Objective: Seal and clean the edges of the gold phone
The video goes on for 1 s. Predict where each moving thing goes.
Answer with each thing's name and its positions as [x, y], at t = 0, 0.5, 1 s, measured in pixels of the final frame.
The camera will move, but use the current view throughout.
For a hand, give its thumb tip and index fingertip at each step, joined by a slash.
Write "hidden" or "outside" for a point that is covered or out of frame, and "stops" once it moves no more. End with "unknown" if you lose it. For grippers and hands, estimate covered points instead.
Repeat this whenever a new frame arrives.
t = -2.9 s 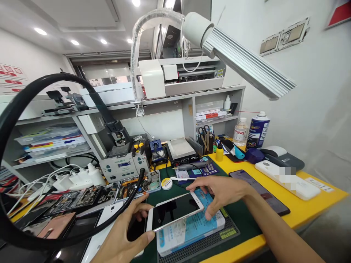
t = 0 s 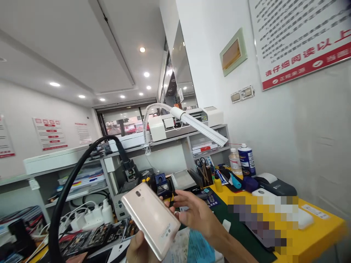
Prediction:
gold phone with white front: [151, 218] [155, 225] [159, 230]
left hand: [136, 228]/[155, 199] [143, 246]/[165, 205] outside/[159, 213]

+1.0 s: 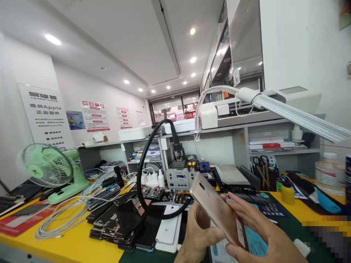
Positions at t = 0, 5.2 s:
left hand: [224, 237]/[220, 196] [102, 151]/[102, 151]

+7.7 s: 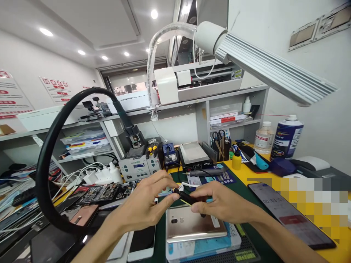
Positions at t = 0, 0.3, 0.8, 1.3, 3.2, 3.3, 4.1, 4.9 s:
black glue tube with yellow label: [189, 199] [193, 208] [193, 207] [194, 198] [199, 194] [202, 188] [202, 185] [198, 185]
small black tube cap: [177, 193] hidden hidden hidden hidden [177, 234] [165, 201] [166, 201]
left hand: [176, 195]/[179, 191] [179, 209]/[175, 215] [178, 204]/[170, 219] [178, 199]/[178, 201] unknown
right hand: [192, 208]/[205, 213] [196, 219]/[205, 222] [194, 220]/[198, 221] [196, 207]/[191, 206] [195, 197]/[189, 188] [195, 193]/[191, 183] [194, 190]/[190, 182] [199, 190]/[193, 191]

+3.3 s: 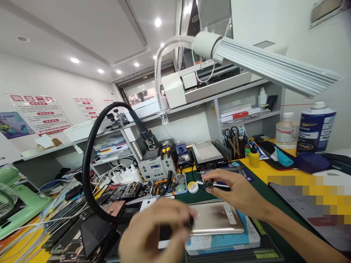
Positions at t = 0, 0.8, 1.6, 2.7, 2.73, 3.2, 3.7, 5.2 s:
black glue tube with yellow label: [214, 185] [214, 182] [209, 182] [212, 196] [212, 196] [211, 195] [210, 197] [208, 198]
small black tube cap: [190, 221] [182, 198] [182, 198] hidden hidden hidden hidden hidden
left hand: [180, 228]/[180, 215] [185, 199]/[186, 198] [186, 197]/[182, 196] [208, 203]/[204, 191] [208, 202]/[204, 192] [205, 200]/[200, 192] [204, 203]/[201, 194] [203, 203]/[200, 195]
right hand: [207, 189]/[203, 180] [207, 187]/[203, 179] [210, 186]/[204, 187] [213, 192]/[220, 203] [213, 192]/[220, 203] [216, 182]/[211, 194] [214, 184]/[204, 193] [213, 182]/[201, 192]

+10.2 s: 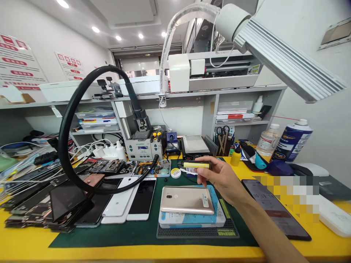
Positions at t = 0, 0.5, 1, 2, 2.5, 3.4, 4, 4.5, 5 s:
black glue tube with yellow label: [195, 165] [192, 166] [194, 167] [191, 171] [187, 175] [179, 162] [176, 160] [175, 162] [168, 160]
right hand: [198, 169]/[194, 161] [198, 161]/[196, 169] [200, 157]/[198, 171] [203, 158]/[197, 173] [198, 166]/[195, 176] [202, 157]/[196, 160] [201, 157]/[197, 162] [212, 150]/[208, 155] [224, 145]/[222, 150]

